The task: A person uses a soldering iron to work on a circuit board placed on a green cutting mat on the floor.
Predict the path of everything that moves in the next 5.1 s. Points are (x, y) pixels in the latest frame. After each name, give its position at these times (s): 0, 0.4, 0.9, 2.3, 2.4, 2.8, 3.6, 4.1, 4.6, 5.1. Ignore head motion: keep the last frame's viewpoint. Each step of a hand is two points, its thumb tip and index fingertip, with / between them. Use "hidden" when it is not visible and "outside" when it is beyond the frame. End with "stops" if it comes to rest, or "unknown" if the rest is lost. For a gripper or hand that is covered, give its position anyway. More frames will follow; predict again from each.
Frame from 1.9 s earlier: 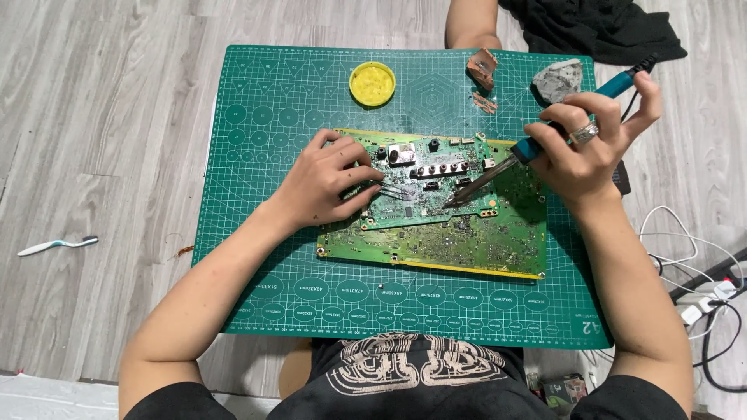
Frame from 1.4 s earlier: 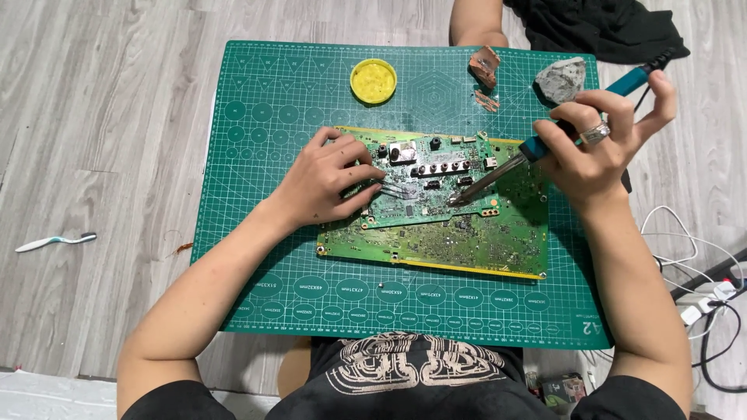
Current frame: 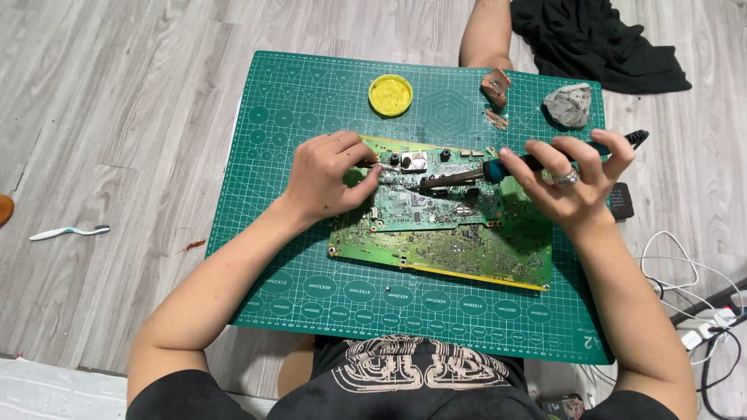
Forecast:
metal tweezers: (381, 167) (378, 174) (381, 179) (380, 172) (381, 171) (379, 169) (371, 159) (368, 155) (366, 157) (361, 161)
left hand: (374, 166)/(368, 164) (373, 174)/(369, 171) (375, 172)/(369, 171) (375, 167)/(371, 166) (374, 167)/(370, 167) (373, 166)/(369, 166) (369, 156)/(362, 157) (366, 155)/(360, 153) (361, 157)/(356, 158) (358, 159)/(351, 160)
right hand: (513, 138)/(505, 146) (524, 138)/(508, 147) (525, 141)/(509, 148) (527, 147)/(509, 147) (525, 146)/(509, 147) (528, 144)/(509, 147) (529, 146)/(510, 146) (528, 150)/(509, 147) (531, 148)/(509, 147) (547, 149)/(517, 141)

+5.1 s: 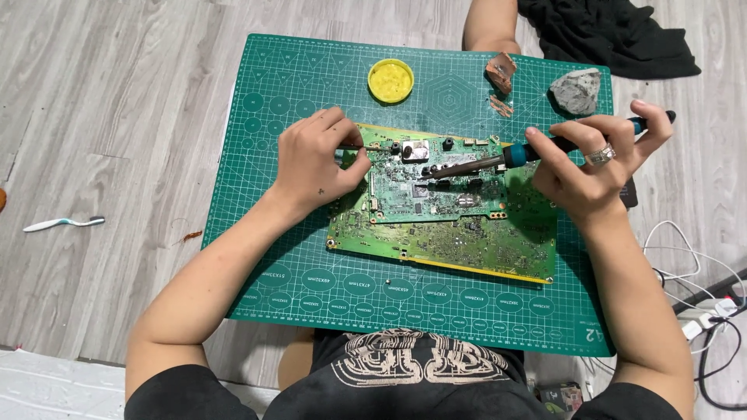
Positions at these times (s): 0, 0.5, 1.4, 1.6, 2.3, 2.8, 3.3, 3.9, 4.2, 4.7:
teal and black soldering iron: (516, 155) (509, 157) (512, 146) (516, 145) (539, 142) (538, 151) (533, 173) (553, 146) (559, 140) (534, 153)
right hand: (557, 137)/(526, 128) (551, 135)/(521, 130) (563, 120)/(540, 120) (568, 121)/(546, 112) (588, 112)/(576, 102) (604, 109)/(580, 112) (595, 117)/(569, 124) (615, 127)/(625, 110) (592, 130)/(644, 109) (567, 124)/(579, 127)

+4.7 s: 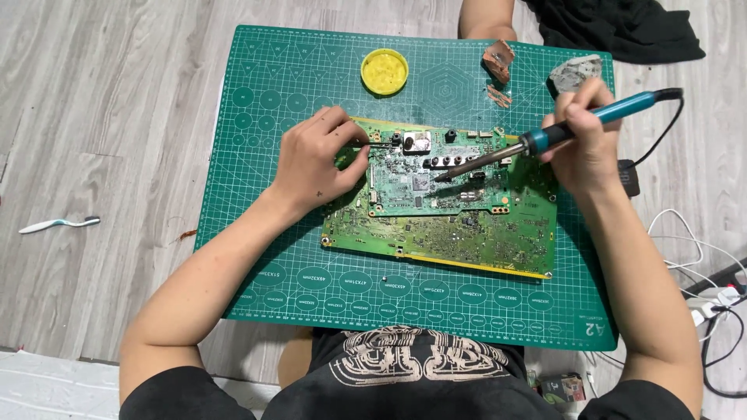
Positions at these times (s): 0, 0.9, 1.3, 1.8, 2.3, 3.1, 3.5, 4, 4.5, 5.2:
teal and black soldering iron: (536, 142) (561, 153) (558, 166) (571, 167) (559, 160) (564, 163) (564, 163) (568, 165) (571, 169) (584, 168)
metal tweezers: (368, 144) (369, 134) (377, 141) (376, 149) (377, 149) (384, 159) stops
left hand: (362, 145)/(359, 144) (367, 134)/(367, 132) (378, 143)/(376, 136) (379, 152)/(374, 146) (375, 150)/(372, 146) (380, 159)/(377, 155) stops
right hand: (570, 111)/(582, 114) (588, 129)/(585, 137) (602, 115)/(584, 145) (641, 122)/(590, 149) (563, 142)/(574, 152) (578, 129)/(577, 154) (578, 131)/(578, 152) (583, 132)/(584, 154) (589, 132)/(585, 160) (621, 124)/(611, 149)

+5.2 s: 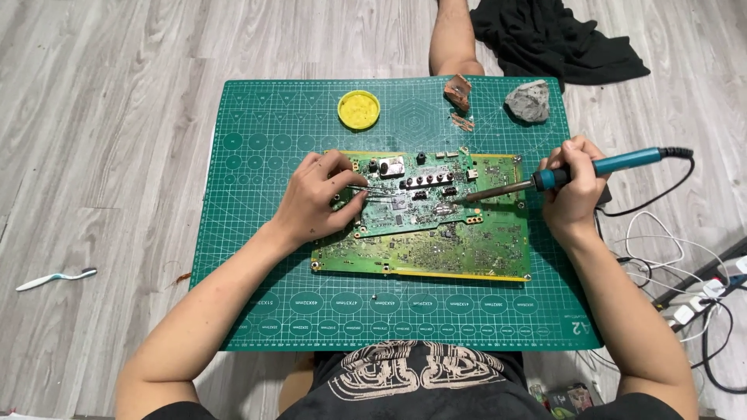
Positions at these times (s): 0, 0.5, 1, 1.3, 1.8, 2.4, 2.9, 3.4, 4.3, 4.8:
teal and black soldering iron: (545, 180) (560, 177) (565, 177) (564, 180) (563, 180) (556, 184) (543, 188) (526, 196) (499, 204) (504, 213)
right hand: (569, 139)/(565, 161) (595, 142)/(589, 159) (602, 143)/(597, 161) (601, 144)/(598, 158) (600, 145)/(597, 160) (590, 149)/(585, 169) (572, 156)/(571, 169) (548, 170)/(549, 187) (502, 196)/(509, 208) (508, 205)/(515, 211)

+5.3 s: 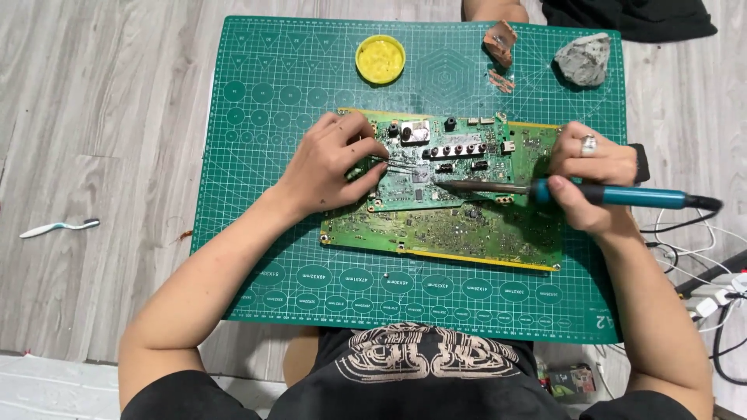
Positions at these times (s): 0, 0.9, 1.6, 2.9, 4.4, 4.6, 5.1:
teal and black soldering iron: (542, 191) (529, 195) (552, 192) (566, 181) (555, 176) (558, 178) (562, 174)
right hand: (548, 180)/(558, 191) (532, 187)/(545, 197) (556, 178)/(564, 193) (588, 158)/(581, 182) (564, 158)/(568, 177) (566, 163)/(570, 180) (571, 154)/(579, 175)

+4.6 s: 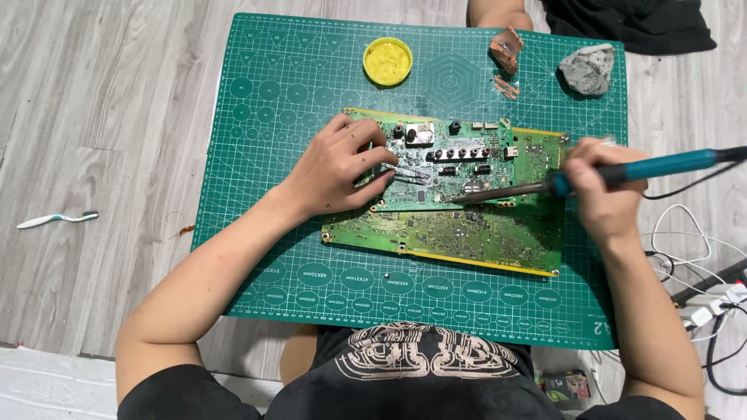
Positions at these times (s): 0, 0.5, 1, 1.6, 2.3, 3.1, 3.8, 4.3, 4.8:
teal and black soldering iron: (560, 184) (565, 180) (558, 180) (556, 186) (533, 212) (512, 221) (507, 218) (505, 224) (517, 215)
metal tweezers: (396, 168) (395, 168) (396, 167) (395, 168) (384, 176) (379, 184) stops
left hand: (390, 168)/(390, 163) (391, 169)/(388, 163) (390, 168)/(390, 162) (390, 168)/(390, 161) (377, 170)/(368, 167) (373, 180)/(364, 175) (375, 179)/(363, 176) (376, 183)/(366, 180) (369, 182)/(365, 180)
right hand: (569, 170)/(573, 186) (574, 160)/(581, 182) (567, 163)/(570, 181) (560, 172)/(566, 186) (530, 214)/(544, 208) (507, 229)/(523, 219) (507, 223)/(528, 227) (503, 231)/(527, 231) (515, 221)/(535, 220)

